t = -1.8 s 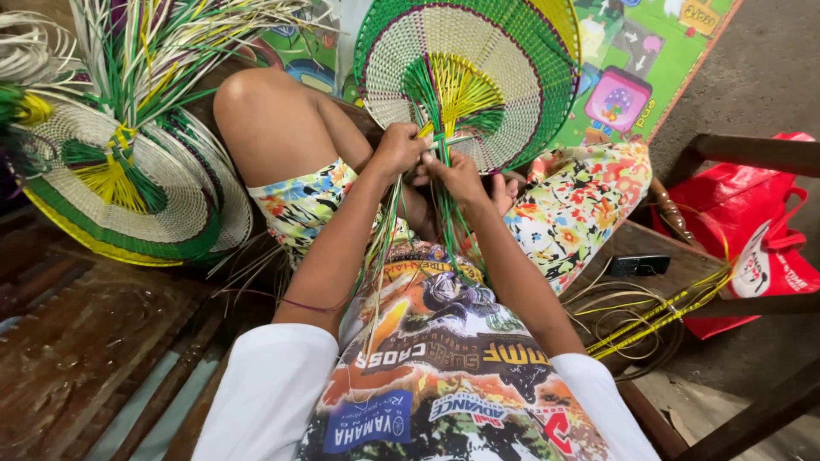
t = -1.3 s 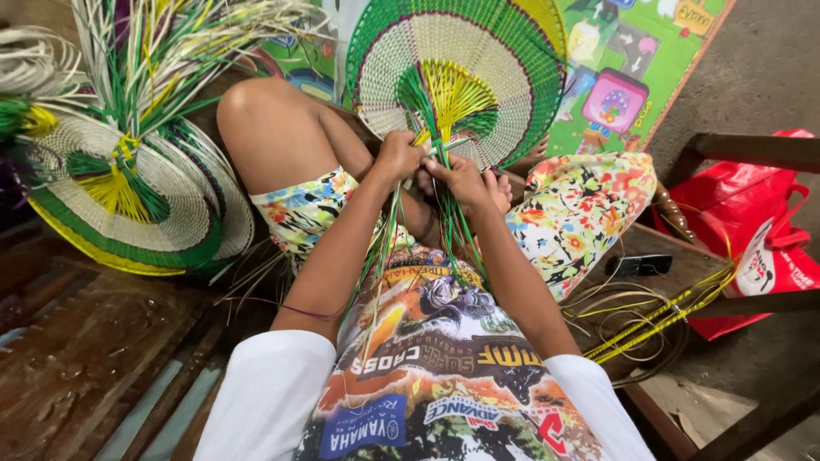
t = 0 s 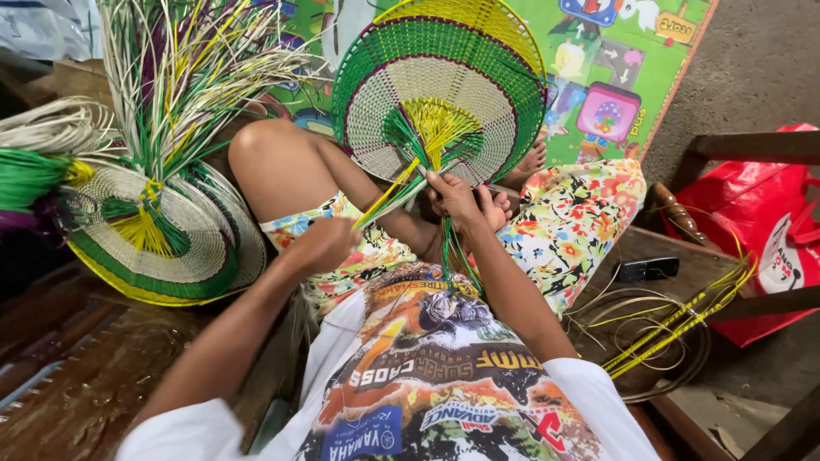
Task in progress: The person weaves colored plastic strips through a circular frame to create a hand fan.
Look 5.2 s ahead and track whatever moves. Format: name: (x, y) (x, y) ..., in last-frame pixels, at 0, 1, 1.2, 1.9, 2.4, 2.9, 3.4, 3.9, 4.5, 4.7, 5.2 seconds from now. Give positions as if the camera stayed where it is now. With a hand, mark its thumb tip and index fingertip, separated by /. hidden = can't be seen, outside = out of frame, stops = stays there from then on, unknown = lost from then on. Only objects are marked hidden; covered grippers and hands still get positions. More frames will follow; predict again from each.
round green, white and yellow woven fan: (441, 97) (436, 101) (437, 99) (438, 99) (447, 97) (443, 93) (445, 84) (453, 72) (454, 64) stops
left hand: (360, 237)/(347, 242) (403, 173)/(396, 172) (408, 173)/(392, 167) (446, 171)/(437, 169) (447, 93)/(437, 114) (377, 228)/(368, 228) (414, 153)/(406, 150) (426, 142)/(413, 139) (415, 148)/(412, 147) (376, 194)/(378, 191) (437, 134)/(418, 115)
right hand: (428, 171)/(430, 180) (419, 182)/(424, 186) (420, 183)/(424, 186) (424, 190)/(427, 187) (425, 164)/(443, 184) (424, 162)/(426, 172) (424, 155)/(426, 165) (430, 137)/(437, 152) (432, 135)/(437, 150) (430, 133)/(436, 147) (438, 129)/(439, 133)

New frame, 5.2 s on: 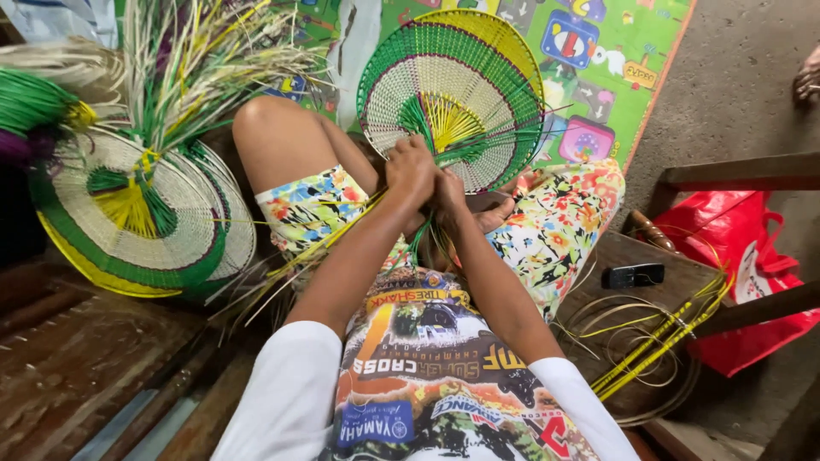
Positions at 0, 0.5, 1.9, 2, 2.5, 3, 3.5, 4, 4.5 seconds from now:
left hand: (432, 159)/(416, 141) (440, 157)/(427, 151) (428, 160)/(420, 155) (431, 157)/(417, 154) (440, 157)/(429, 174) (434, 204)/(430, 195) (473, 179)/(485, 142) (423, 164)/(411, 162) (400, 113)/(369, 71)

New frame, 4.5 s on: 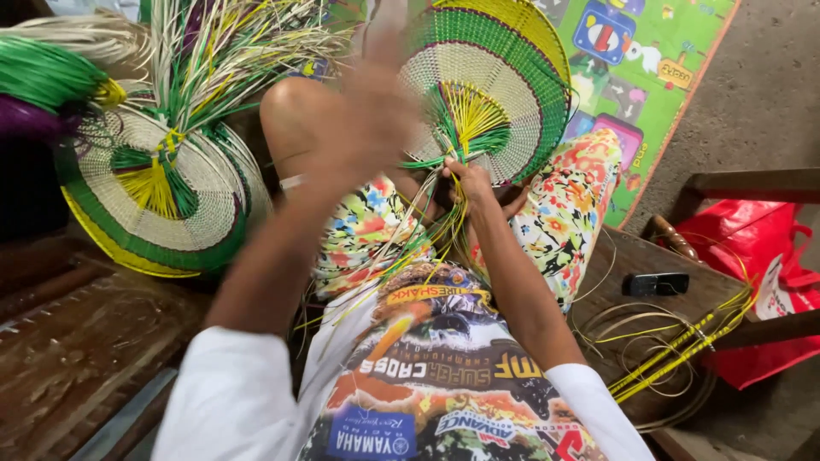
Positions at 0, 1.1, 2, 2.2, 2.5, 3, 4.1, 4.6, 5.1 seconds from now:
left hand: (417, 109)/(389, 64) (447, 161)/(436, 174) (417, 138)/(397, 105) (466, 164)/(442, 140) (454, 161)/(443, 161) (468, 174)/(460, 183) (460, 157)/(447, 162) (454, 160)/(448, 164) (448, 164)/(444, 166)
right hand: (444, 158)/(446, 168) (439, 157)/(443, 174) (454, 129)/(460, 133) (442, 122)/(437, 124) (452, 161)/(450, 168) (456, 169)/(456, 179) (617, 258)/(632, 208) (469, 182)/(458, 171) (463, 170)/(462, 172)

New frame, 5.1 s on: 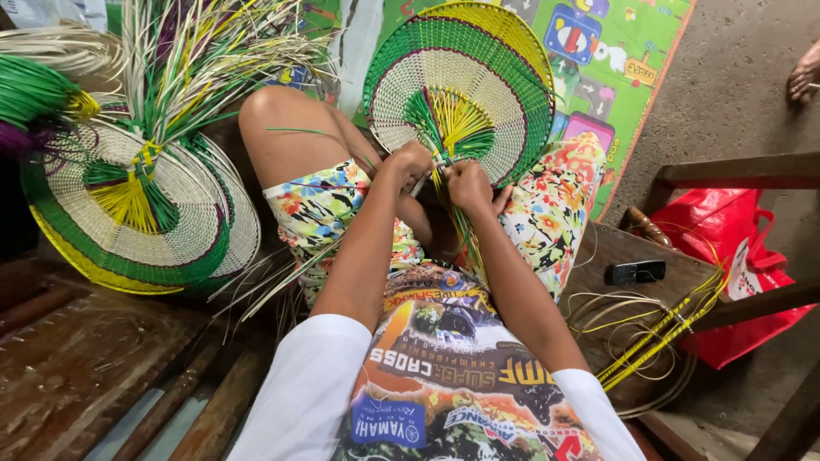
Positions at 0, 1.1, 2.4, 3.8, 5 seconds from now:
left hand: (430, 166)/(427, 168) (442, 161)/(433, 163) (452, 156)/(436, 164) (446, 162)/(431, 165) (441, 173)/(440, 172)
right hand: (446, 171)/(445, 172) (439, 129)/(441, 138) (470, 169)/(468, 173) (432, 187)/(430, 201) (445, 170)/(453, 149)

